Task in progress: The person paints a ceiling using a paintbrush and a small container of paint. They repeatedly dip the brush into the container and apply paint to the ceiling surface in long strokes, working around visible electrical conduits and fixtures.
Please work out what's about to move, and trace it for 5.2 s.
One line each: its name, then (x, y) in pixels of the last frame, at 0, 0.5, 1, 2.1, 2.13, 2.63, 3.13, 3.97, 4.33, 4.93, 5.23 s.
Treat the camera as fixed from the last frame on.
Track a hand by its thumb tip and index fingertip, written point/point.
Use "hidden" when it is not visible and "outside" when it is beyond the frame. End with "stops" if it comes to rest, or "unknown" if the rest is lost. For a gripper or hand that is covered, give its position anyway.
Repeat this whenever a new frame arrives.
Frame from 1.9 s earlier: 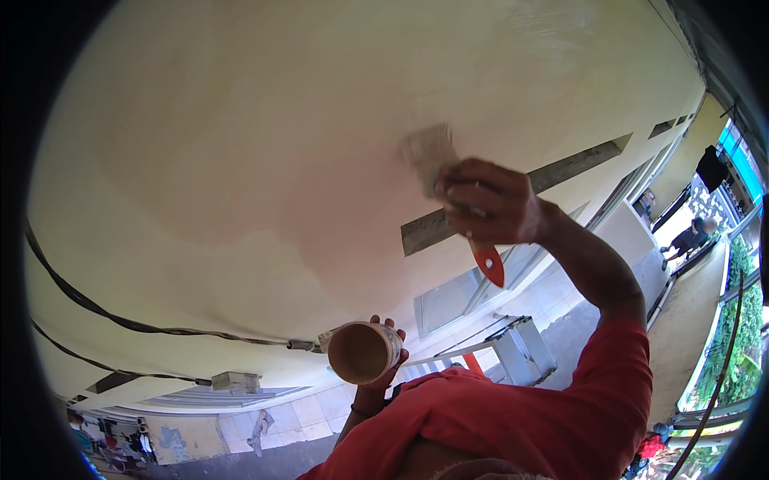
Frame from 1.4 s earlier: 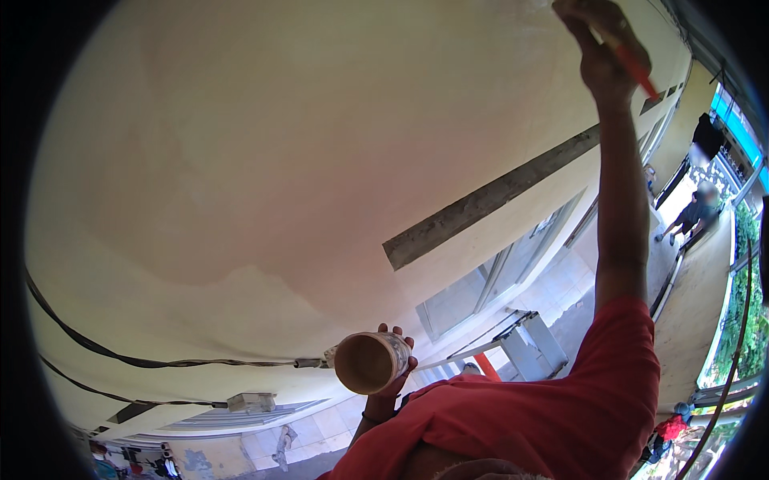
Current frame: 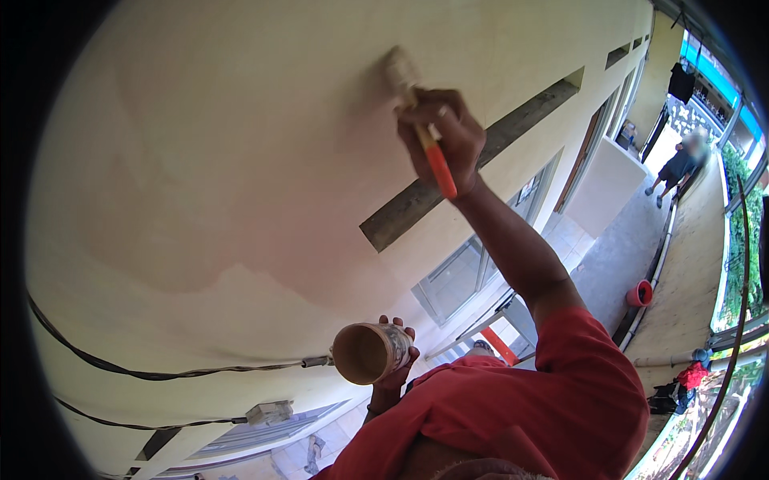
paintbrush with orange-tipped handle: (418, 118) (535, 31) (417, 283) (329, 368) (329, 367) (333, 366) (333, 349) (343, 361) (346, 349) (364, 320) (299, 291)
small round paint container: (368, 353) (367, 354) (366, 374) (355, 367) (355, 367) (358, 365) (359, 362) (358, 361) (359, 356) (356, 358) (357, 364)
left hand: (361, 342)/(381, 317) (362, 340)/(381, 315) (340, 366)/(364, 336) (323, 385)/(331, 360) (323, 385)/(331, 360) (324, 384)/(333, 358) stops
right hand: (404, 120)/(414, 116) (507, 32)/(512, 29) (410, 286)/(416, 278) (328, 379)/(320, 370) (329, 379)/(321, 370) (334, 377)/(328, 371) (334, 360)/(327, 348) (342, 372)/(335, 363) (344, 360)/(337, 351) (367, 306)/(360, 304) (312, 300)/(305, 287)

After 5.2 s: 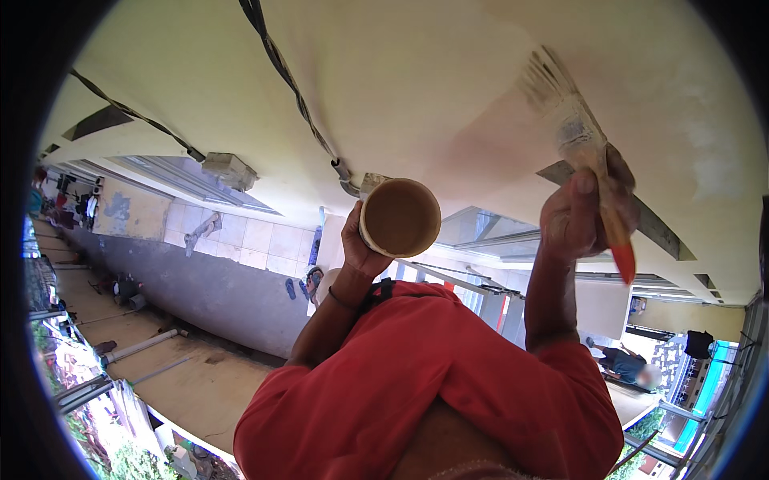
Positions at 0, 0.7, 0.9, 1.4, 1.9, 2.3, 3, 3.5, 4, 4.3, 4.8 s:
paintbrush with orange-tipped handle: (588, 158) (430, 189) (488, 138) (475, 137) (422, 204) (531, 135) (418, 203) (453, 171) (444, 198) (422, 191) (589, 120)
small round paint container: (399, 218) (350, 235) (340, 239) (331, 239) (316, 245) (332, 242) (311, 258) (324, 251) (323, 248) (316, 250) (323, 240)
left hand: (354, 202)/(387, 190) (306, 230)/(333, 211) (300, 235)/(327, 215) (293, 238)/(318, 217) (283, 243)/(306, 222) (295, 239)/(320, 219) (282, 260)/(301, 238) (288, 253)/(309, 231) (288, 247)/(312, 226) (286, 250)/(307, 227) (291, 238)/(315, 216)
right hand: (580, 176)/(612, 174) (426, 201)/(416, 193) (475, 136)/(471, 129) (464, 148)/(460, 143) (420, 217)/(417, 210) (514, 130)/(511, 126) (418, 215)/(411, 210) (455, 175)/(443, 172) (424, 206)/(435, 193) (417, 200)/(416, 188) (569, 110)/(580, 96)

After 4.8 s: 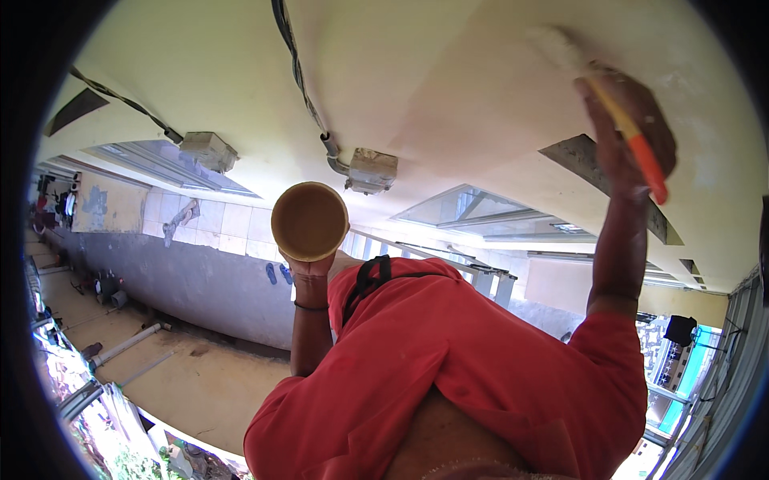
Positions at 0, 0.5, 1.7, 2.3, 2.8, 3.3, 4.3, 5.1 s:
paintbrush with orange-tipped handle: (604, 98) (471, 160) (489, 87) (483, 65) hidden outside (495, 143) (457, 210)
small round paint container: (310, 222) (323, 230) (303, 236) (322, 220) (317, 215) (327, 205) (347, 210) (394, 204)
left hand: (276, 221)/(300, 197) (286, 227)/(312, 204) (269, 235)/(291, 208) (285, 220)/(307, 198) (286, 214)/(308, 193) (294, 202)/(317, 180) (308, 207)/(337, 183) (341, 194)/(372, 180)
right hand: (584, 87)/(599, 75) (471, 164)/(464, 159) (461, 117)/(455, 107) (477, 75)/(481, 68) unknown

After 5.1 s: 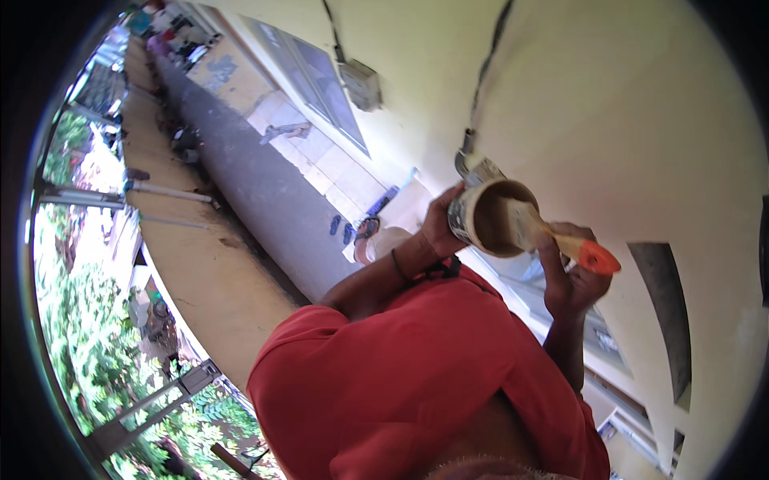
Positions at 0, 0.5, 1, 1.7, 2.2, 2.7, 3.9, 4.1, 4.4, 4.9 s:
paintbrush with orange-tipped handle: (553, 238) (528, 226) (565, 228) (546, 232) (543, 234) (564, 238) (569, 241) (575, 244) (571, 246) (583, 242)
small round paint container: (495, 217) (495, 219) (496, 216) (500, 219) (498, 222) (506, 214) (512, 217) (514, 217) (516, 222) (515, 213)
left hand: (460, 182)/(490, 187) (459, 180)/(492, 187) (457, 177)/(493, 185) (462, 180)/(495, 187) (465, 186)/(494, 190) (473, 180)/(495, 189) (479, 182)/(500, 190) (480, 183)/(502, 191) (485, 184)/(508, 191) (481, 175)/(512, 184)
right hand: (543, 235)/(552, 228) (513, 226)/(523, 218) (560, 228)/(572, 218) (531, 229)/(545, 224) (533, 234)/(545, 224) (561, 241)/(568, 232) (565, 247)/(575, 235) (568, 249)/(580, 238) (566, 247)/(573, 239) (606, 244)/(595, 241)

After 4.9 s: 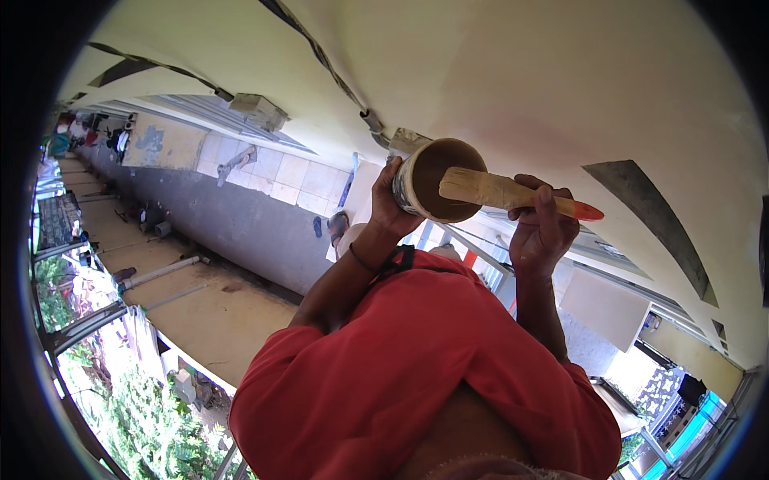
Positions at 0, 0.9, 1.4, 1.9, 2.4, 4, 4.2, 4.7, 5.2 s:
paintbrush with orange-tipped handle: (519, 196) (759, 261) hidden hidden hidden hidden hidden hidden hidden
small round paint container: (441, 181) (446, 176) (437, 169) (434, 168) (432, 163) (425, 168) stops
left hand: (389, 158)/(425, 151) (412, 154)/(450, 148) (402, 150)/(439, 142) (397, 147)/(434, 140) (391, 149)/(432, 135) (385, 151)/(424, 140) stops
right hand: (548, 189)/(535, 188) (724, 251)/(757, 321) unknown

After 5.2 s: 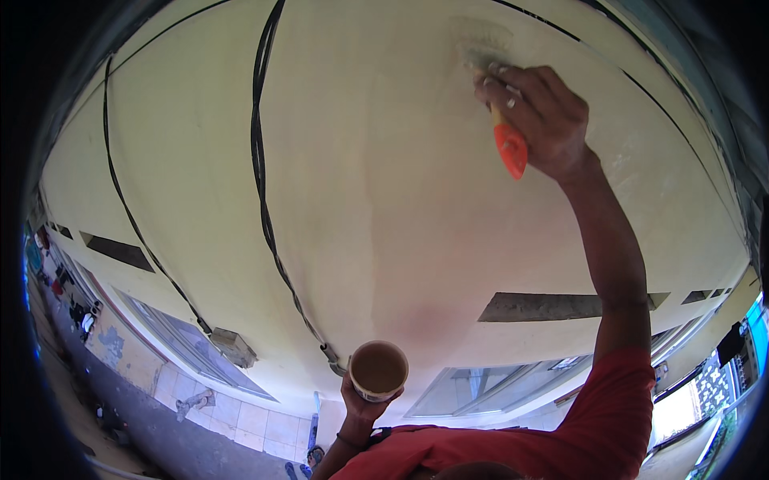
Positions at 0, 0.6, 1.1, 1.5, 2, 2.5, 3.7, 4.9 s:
paintbrush with orange-tipped handle: (495, 94) (506, 66) (504, 159) (536, 135) (471, 286) (471, 251) (581, 122) (464, 377)
small round paint container: (377, 371) (381, 373) (375, 373) (382, 377) (377, 380) (373, 380) (374, 375) (356, 387)
left hand: (345, 367)/(372, 352) (350, 366)/(376, 353) (347, 368)/(372, 354) (351, 368)/(379, 355) (349, 367)/(377, 357) (347, 371)/(373, 359) (348, 369)/(373, 357) (334, 374)/(362, 365)
right hand: (495, 95)/(488, 85) (491, 71)/(491, 58) (505, 165)/(497, 156) (516, 141)/(515, 122) (477, 298)/(473, 287) (471, 259)/(471, 250) (565, 116)/(581, 107) (462, 367)/(466, 371)

